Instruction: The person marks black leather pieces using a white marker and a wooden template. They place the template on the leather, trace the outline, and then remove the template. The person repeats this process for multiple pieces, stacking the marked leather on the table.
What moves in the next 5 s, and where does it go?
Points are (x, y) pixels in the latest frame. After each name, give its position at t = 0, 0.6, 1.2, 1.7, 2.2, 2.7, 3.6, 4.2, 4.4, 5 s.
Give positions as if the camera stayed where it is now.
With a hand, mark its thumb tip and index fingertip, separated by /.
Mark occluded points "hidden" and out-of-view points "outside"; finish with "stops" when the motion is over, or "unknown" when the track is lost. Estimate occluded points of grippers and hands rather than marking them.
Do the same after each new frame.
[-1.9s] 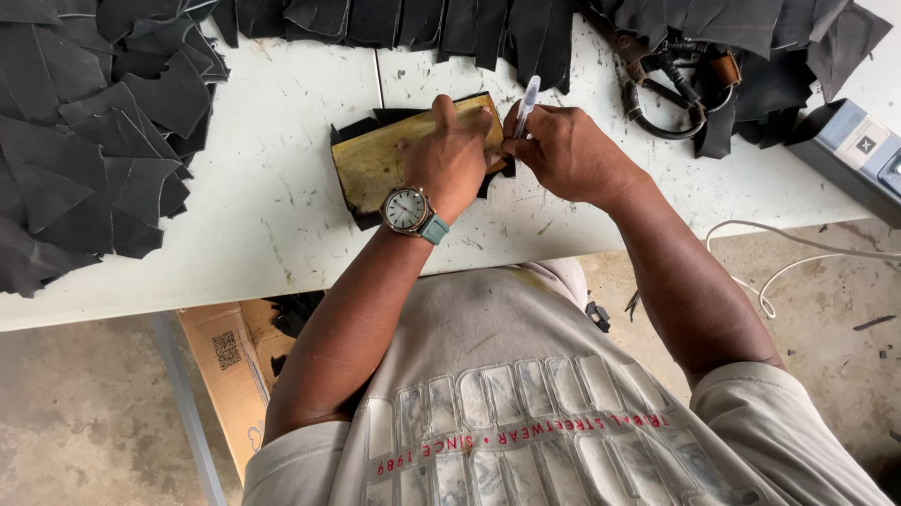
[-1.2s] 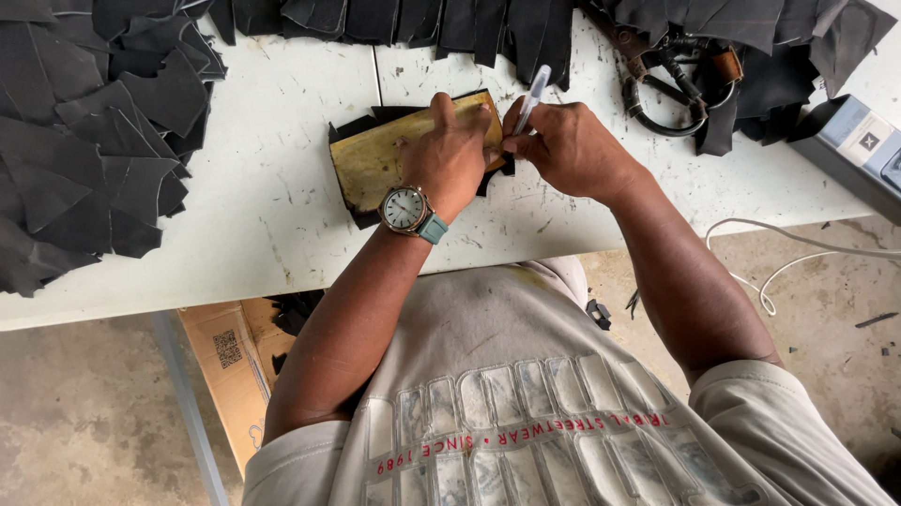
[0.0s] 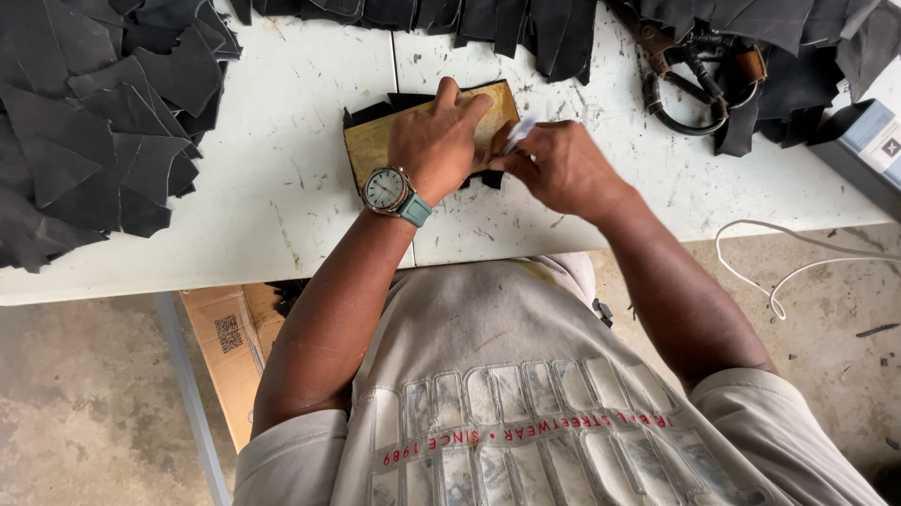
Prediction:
white marker pen: (517, 136) (521, 133) (517, 144) (558, 111) (546, 121) (518, 142) (559, 116) (526, 134) (518, 137) (497, 153)
left hand: (470, 136)/(481, 100) (476, 141)/(478, 99) (458, 156)/(479, 99) (471, 165)/(479, 99) (472, 166)/(476, 98) (471, 162)/(480, 100) (474, 166)/(479, 98) (466, 163)/(476, 102) (448, 146)/(470, 99) (431, 167)/(473, 110)
right hand: (493, 164)/(503, 155) (495, 161)/(505, 155) (483, 171)/(489, 163) (528, 148)/(533, 143) (521, 148)/(525, 141) (489, 168)/(493, 164) (527, 144)/(528, 140) (492, 160)/(499, 149) (479, 170)/(483, 161) (461, 179)/(464, 173)

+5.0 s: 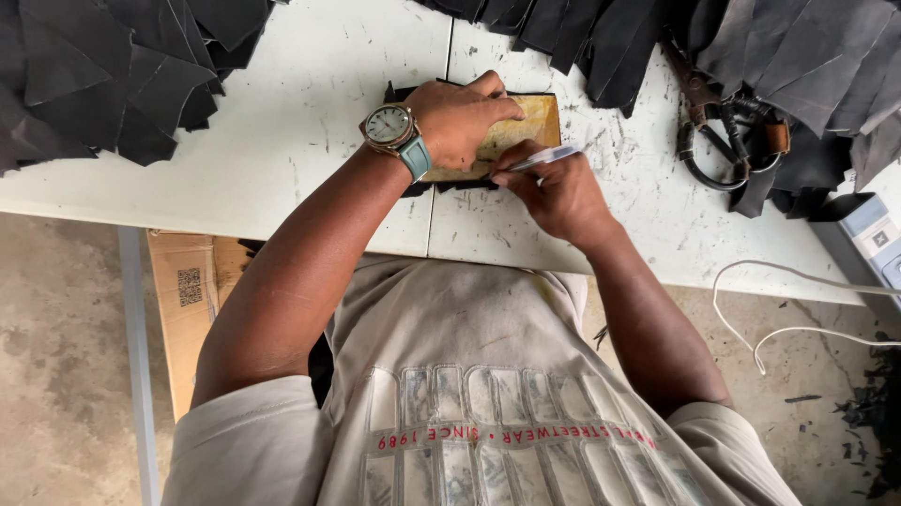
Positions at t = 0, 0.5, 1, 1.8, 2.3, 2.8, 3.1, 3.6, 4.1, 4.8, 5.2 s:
white marker pen: (538, 160) (518, 160) (524, 154) (521, 162) (518, 163) (521, 152) (520, 168) (465, 177) (477, 163) (469, 170) (490, 155)
left hand: (459, 157)/(515, 113) (474, 159)/(512, 111) (460, 152)/(494, 131) (438, 166)/(500, 137) (431, 170)/(498, 134) (434, 165)/(484, 134) (408, 168)/(493, 137) (423, 183)/(492, 136) (423, 172)/(491, 132) (444, 169)/(493, 134) (413, 178)/(492, 135)
right hand: (495, 176)/(499, 171) (475, 183)/(480, 174) (484, 177)/(489, 169) (476, 180)/(483, 168) (476, 177)/(482, 166) (479, 177)/(483, 164) (470, 192)/(482, 179) (423, 196)/(432, 183) (449, 190)/(458, 181) (427, 188)/(432, 179) (456, 185)/(463, 178)

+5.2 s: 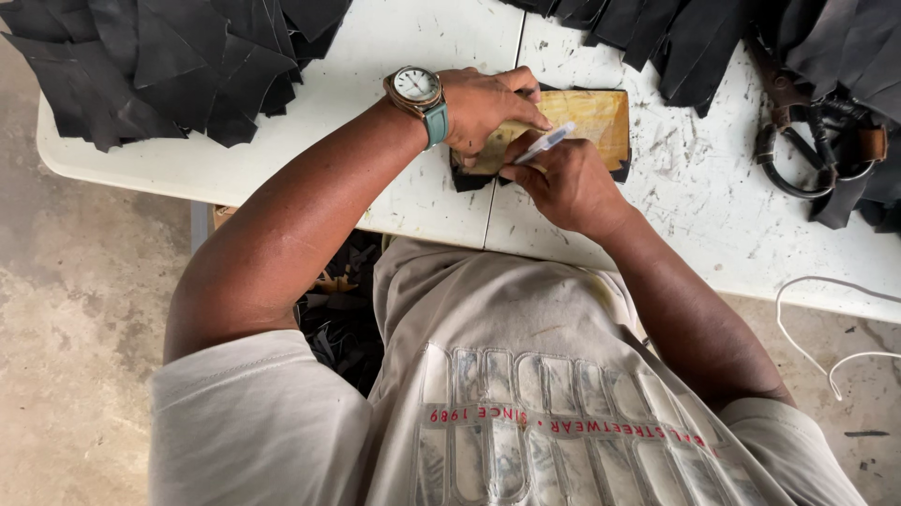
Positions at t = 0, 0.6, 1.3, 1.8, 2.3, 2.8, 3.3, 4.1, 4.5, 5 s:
yellow wooden template: (542, 132) (548, 132) (545, 128) (544, 129) (536, 132) (543, 137) (564, 137) (558, 132) stops
white marker pen: (541, 145) (517, 163) (540, 144) (508, 162) (534, 163) (705, 95) (495, 121) (491, 138) stops
left hand: (461, 166)/(543, 127) (480, 162)/(548, 128) (457, 161)/(543, 123) (464, 157)/(543, 123) (454, 167)/(533, 131) (505, 162)/(508, 154) (590, 216)/(565, 169) (562, 214)/(553, 187) (558, 216)/(550, 189) (563, 210)/(554, 182)
right hand: (505, 172)/(512, 167) (478, 177)/(484, 167) (503, 172)/(511, 165) (468, 179)/(475, 165) (498, 177)/(503, 169) (624, 110)/(630, 93) (474, 159)/(490, 152) (467, 165)/(478, 158) stops

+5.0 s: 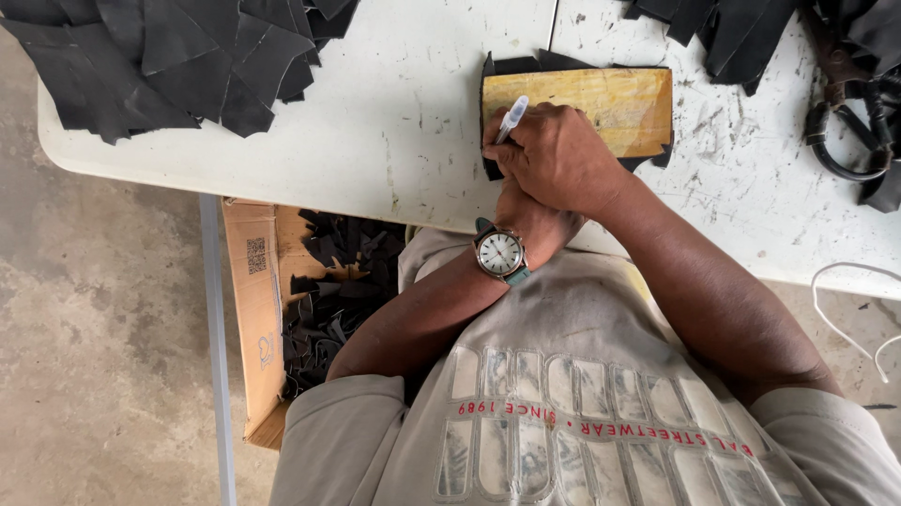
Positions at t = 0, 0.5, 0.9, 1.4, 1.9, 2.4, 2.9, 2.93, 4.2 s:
white marker pen: (510, 121) (511, 125) (515, 127) (508, 122) (512, 122) (507, 127) (508, 119) (509, 118) (539, 18)
left hand: (583, 197)/(573, 167) (579, 198)/(570, 167) (579, 203)/(568, 170) (583, 200)/(579, 164) (580, 201)/(569, 170) (578, 195)/(573, 167) (578, 195)/(574, 166) (578, 195)/(574, 166) (586, 181)/(574, 121)
right hand: (488, 153)/(500, 145) (488, 155)/(501, 149) (489, 153)/(494, 151) (487, 148)/(503, 141) (487, 149)/(498, 148) (488, 149)/(499, 143) (487, 146)/(498, 141) (488, 146)/(500, 141) (509, 61)/(537, 65)

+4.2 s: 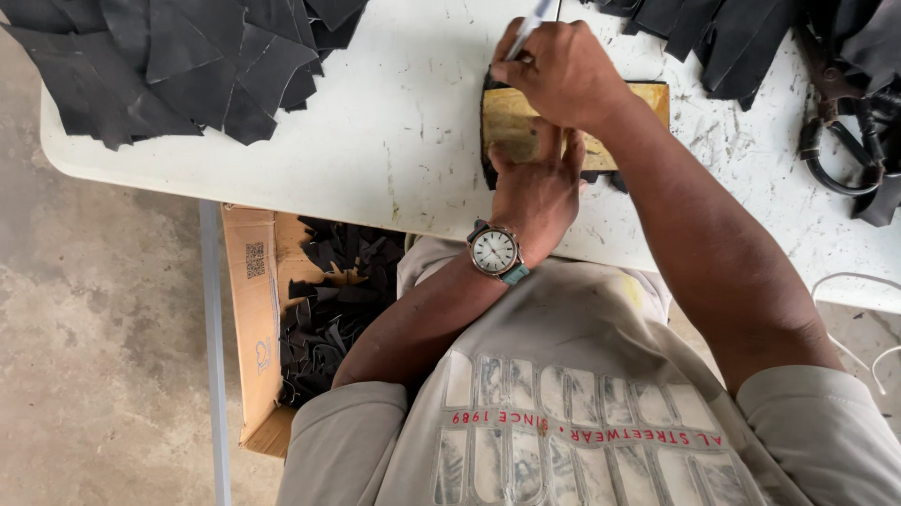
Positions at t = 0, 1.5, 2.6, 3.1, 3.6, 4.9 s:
yellow wooden template: (576, 128) (580, 135) (539, 79) (463, 43) (488, 70) (457, 65)
white marker pen: (528, 28) (608, 194) (769, 109) (824, 142) outside outside
black leather patchwork panel: (574, 132) (574, 132) (574, 132) (574, 132) (582, 157) (660, 126)
left hand: (581, 186)/(566, 127) (521, 134)/(590, 128) (474, 92)/(467, 60) (406, 55)/(392, 10) (506, 149)/(470, 98) (446, 80)/(563, 53)
right hand: (500, 70)/(528, 73) (529, 187)/(535, 177) (712, 147)/(710, 117) (685, 158)/(726, 125) (659, 160)/(683, 138) (872, 124)/(746, 80)

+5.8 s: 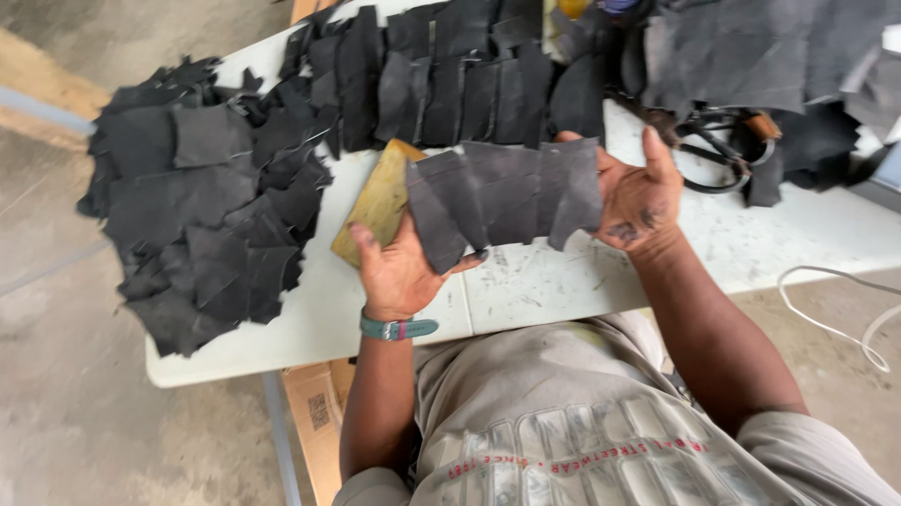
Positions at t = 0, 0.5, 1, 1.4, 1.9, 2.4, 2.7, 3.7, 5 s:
yellow wooden template: (380, 205) (380, 205) (380, 205) (380, 205) (380, 205) (377, 203) (358, 217) stops
white marker pen: (652, 188) (652, 188) (652, 188) (652, 188) (601, 199) (535, 196) (496, 194) (451, 162) hidden
black leather patchwork panel: (504, 197) (502, 196) (511, 202) (708, 76) (732, 53) (740, 31) stops
black leather patchwork panel: (403, 98) (403, 98) (403, 98) (403, 98) (403, 98) (403, 98) (403, 98) (296, 82) (486, 198)
left hand: (347, 228)/(431, 180) (338, 231)/(428, 179) (422, 222)/(452, 194) (623, 131)/(610, 88) (596, 223)/(605, 195) (430, 219)/(389, 172) (392, 211)/(365, 180) (265, 100)/(262, 93) (397, 232)/(399, 198)
right hand: (655, 126)/(564, 142) (653, 118)/(560, 133) (621, 155)/(565, 147) (818, 16)/(826, 11) (713, 112)/(693, 81) (574, 206)/(558, 187) (536, 195)/(514, 179) (481, 164)/(448, 130) (569, 174)/(560, 157)

